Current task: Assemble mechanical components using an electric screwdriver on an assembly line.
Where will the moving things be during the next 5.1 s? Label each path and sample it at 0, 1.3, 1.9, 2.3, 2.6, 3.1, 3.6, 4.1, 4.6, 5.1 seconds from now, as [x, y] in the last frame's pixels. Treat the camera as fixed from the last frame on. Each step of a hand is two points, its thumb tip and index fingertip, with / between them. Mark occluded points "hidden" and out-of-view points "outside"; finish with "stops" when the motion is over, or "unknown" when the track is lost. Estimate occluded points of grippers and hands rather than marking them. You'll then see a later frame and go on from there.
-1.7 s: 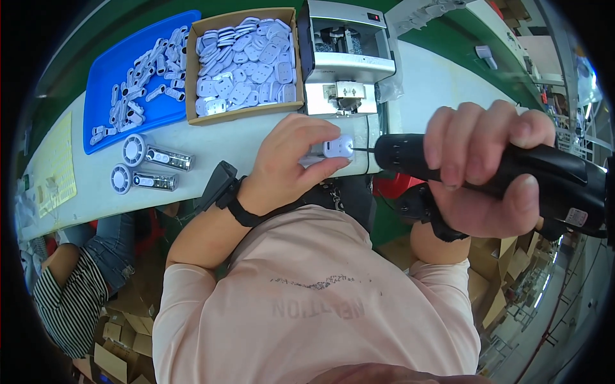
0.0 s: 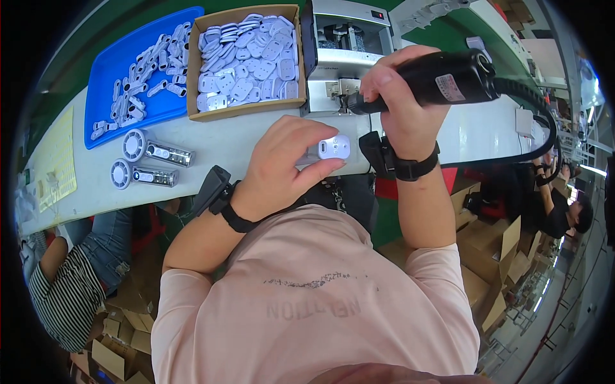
black electric screwdriver: [428, 83] [462, 193] [362, 118] [245, 50] [245, 49] [350, 117] [334, 143] [318, 193] [322, 185] [400, 136]
lavender handheld fan: [322, 151] [333, 165] [88, 180] stops
lavender handheld fan: [159, 151] [159, 151] [159, 151] [166, 152] [181, 146] [263, 144] [264, 146] [266, 156] [272, 151] [274, 157]
lavender plastic end cover: hidden hidden hidden hidden hidden [290, 123] [281, 139] [274, 155] [278, 150] [286, 155]
left hand: [338, 162]/[334, 135] [340, 175]/[344, 138] [105, 181]/[101, 164] [170, 166]/[179, 148] [182, 158]/[187, 139] [262, 162]/[262, 124] [279, 160]/[279, 120] [270, 170]/[280, 132] [280, 164]/[281, 129] [284, 171]/[285, 141]
right hand: [381, 72]/[396, 57] [496, 222]/[507, 163] [335, 134]/[344, 114] [241, 89]/[256, 69] [235, 77]/[248, 66] [304, 144]/[310, 109] [299, 155]/[300, 124] [284, 169]/[286, 148] [281, 169]/[286, 147] [359, 138]/[383, 114]

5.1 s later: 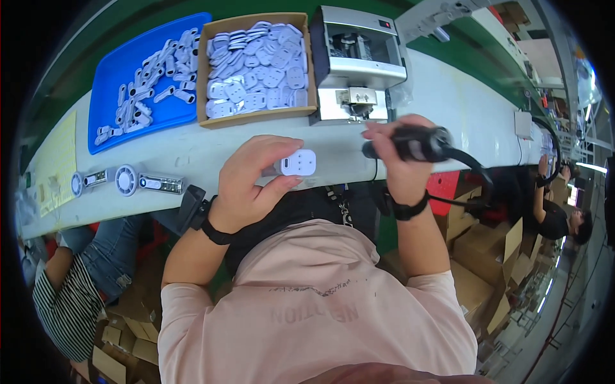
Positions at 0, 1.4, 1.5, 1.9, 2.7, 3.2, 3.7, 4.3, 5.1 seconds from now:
black electric screwdriver: [408, 144] [466, 146] [468, 144] [463, 150] [461, 114] [462, 107] [452, 108] [493, 181] [479, 171]
lavender handheld fan: [286, 165] [317, 160] [317, 160] [318, 160] [320, 159] [313, 158] [318, 155] [318, 157] [324, 155]
lavender plastic end cover: [299, 163] [330, 157] [331, 156] [331, 156] [334, 154] [326, 154] [330, 151] [332, 152] [336, 152]
left hand: [297, 179]/[299, 149] [328, 167]/[333, 139] [330, 169]/[335, 141] [330, 167]/[336, 141] [335, 166]/[339, 139] [321, 169]/[324, 140] [328, 172]/[330, 138] [332, 170]/[335, 137] [338, 168]/[340, 137]
right hand: [369, 146]/[392, 122] [494, 145]/[478, 68] [499, 147]/[484, 71] [503, 162]/[491, 79] [418, 122]/[428, 63] [433, 88]/[446, 67] [413, 93]/[433, 76] [509, 180]/[528, 127] [467, 174]/[483, 115]

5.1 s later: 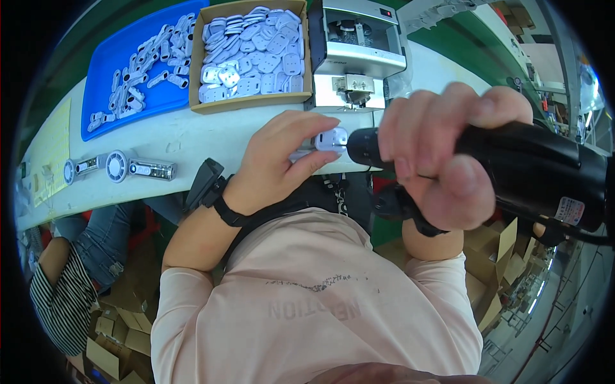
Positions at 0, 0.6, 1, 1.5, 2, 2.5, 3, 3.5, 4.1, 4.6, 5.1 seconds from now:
black electric screwdriver: [485, 163] [428, 74] [490, 161] [461, 149] [484, 176] [431, 144] [410, 134] [418, 160] [417, 150] [402, 147] [394, 149]
lavender handheld fan: [318, 142] [310, 144] [312, 145] [326, 150] [277, 171] [55, 126] [60, 124] [67, 122] stops
lavender handheld fan: hidden hidden hidden outside outside outside outside outside outside [345, 140] [347, 147]
lavender plastic end cover: [331, 139] [322, 142] [326, 141] [343, 143] [296, 165] hidden hidden hidden hidden hidden hidden
left hand: [332, 156]/[335, 124] [322, 160]/[324, 128] [324, 157]/[327, 125] [340, 159]/[345, 124] [297, 185]/[298, 145] [64, 135]/[69, 115] [78, 116]/[79, 96] outside outside [329, 155]/[327, 127] [330, 162]/[321, 143]
right hand: [472, 165]/[491, 103] [378, 73]/[395, 53] [504, 165]/[520, 112] [480, 158]/[497, 105] [508, 176]/[515, 144] [425, 133]/[428, 115] [400, 128]/[405, 116] [402, 156]/[407, 145] [392, 152]/[402, 133] [358, 159]/[377, 124] [353, 163]/[379, 115]

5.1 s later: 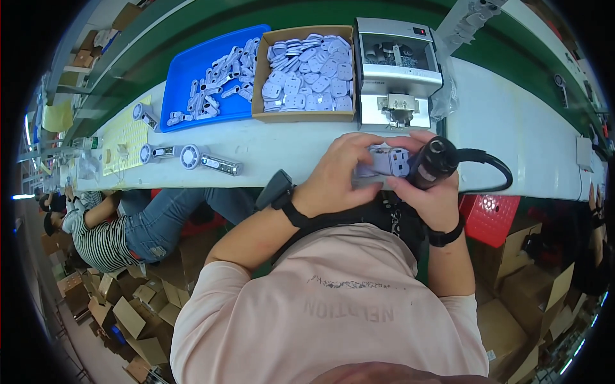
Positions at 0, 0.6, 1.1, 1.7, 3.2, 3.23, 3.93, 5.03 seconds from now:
black electric screwdriver: [430, 165] [431, 158] [423, 152] [424, 154] [471, 99] [463, 94] [470, 143] [455, 89]
lavender handheld fan: [384, 161] [386, 165] [386, 162] [391, 162] [367, 162] [365, 163] [369, 164] [371, 169]
lavender plastic end cover: hidden hidden [313, 106] [373, 145] [375, 161] [375, 161] [384, 162] [383, 168]
left hand: [377, 177]/[367, 158] [295, 85]/[283, 72] [313, 106]/[315, 87] [384, 165]/[391, 147] [375, 177]/[378, 158] [375, 177]/[378, 158] [384, 175]/[386, 148] [382, 183]/[379, 156]
right hand: [391, 177]/[416, 132] [398, 182]/[412, 138] [393, 179]/[404, 138] [389, 179]/[402, 140] [426, 96]/[454, 69] [422, 93]/[448, 67] [484, 149]/[495, 65] [420, 84]/[437, 60]

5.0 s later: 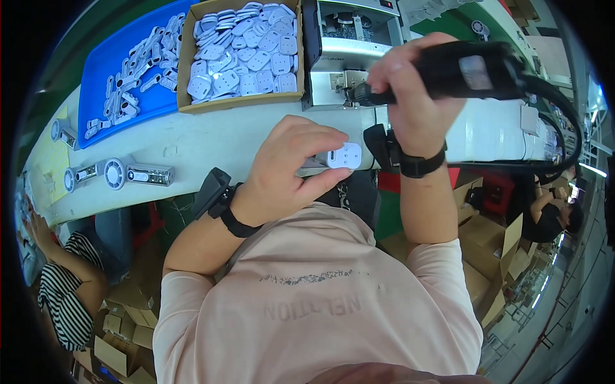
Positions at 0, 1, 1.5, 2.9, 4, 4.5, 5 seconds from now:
black electric screwdriver: [440, 75] [492, 191] [498, 171] [497, 172] [409, 146] [350, 138] [282, 130]
lavender handheld fan: [137, 175] [137, 175] [137, 175] [137, 175] [137, 175] [143, 170] [233, 203]
lavender handheld fan: [330, 158] [342, 148] [341, 157] [341, 153] [326, 143] [241, 143] [241, 143]
left hand: [342, 171]/[340, 144] [352, 164]/[355, 149] [349, 167]/[353, 147] [352, 164]/[361, 138] [305, 162]/[325, 138] [136, 182]/[136, 160] [227, 209]/[222, 180]
right hand: [396, 64]/[423, 41] [485, 215]/[530, 138] [513, 171]/[539, 129] [499, 165]/[521, 112] [387, 149]/[394, 130] [337, 159]/[345, 130] [286, 167]/[293, 125]

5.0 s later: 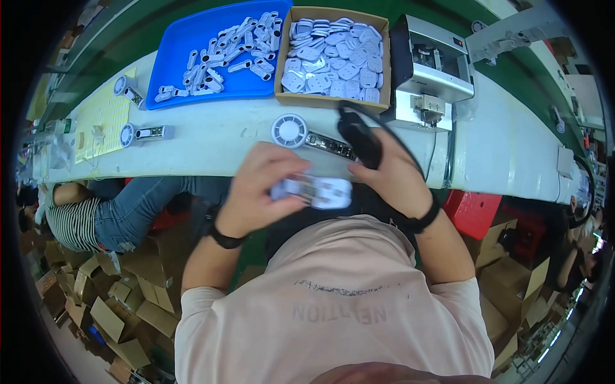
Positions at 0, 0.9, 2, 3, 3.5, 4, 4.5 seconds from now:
black electric screwdriver: [360, 137] [478, 171] [457, 152] [457, 159] [442, 149] [444, 167] [453, 171]
lavender handheld fan: [309, 191] [433, 157] [420, 152] [422, 156] [412, 149] [416, 160] [413, 166]
small lavender part with dark end: hidden hidden [374, 143] [252, 66] stops
lavender plastic end cover: hidden hidden hidden hidden [412, 134] [422, 158] [423, 166]
left hand: [299, 197]/[305, 167] [344, 137]/[342, 105] [363, 152]/[377, 130] [319, 84]/[322, 72] [411, 141]/[409, 124] [417, 171]/[428, 153] [413, 178]/[428, 162]
right hand: [359, 170]/[369, 135] [449, 180]/[468, 151] [419, 174]/[439, 136] [420, 175]/[437, 138] [408, 167]/[423, 134] [408, 176]/[428, 147] [417, 181]/[435, 156]

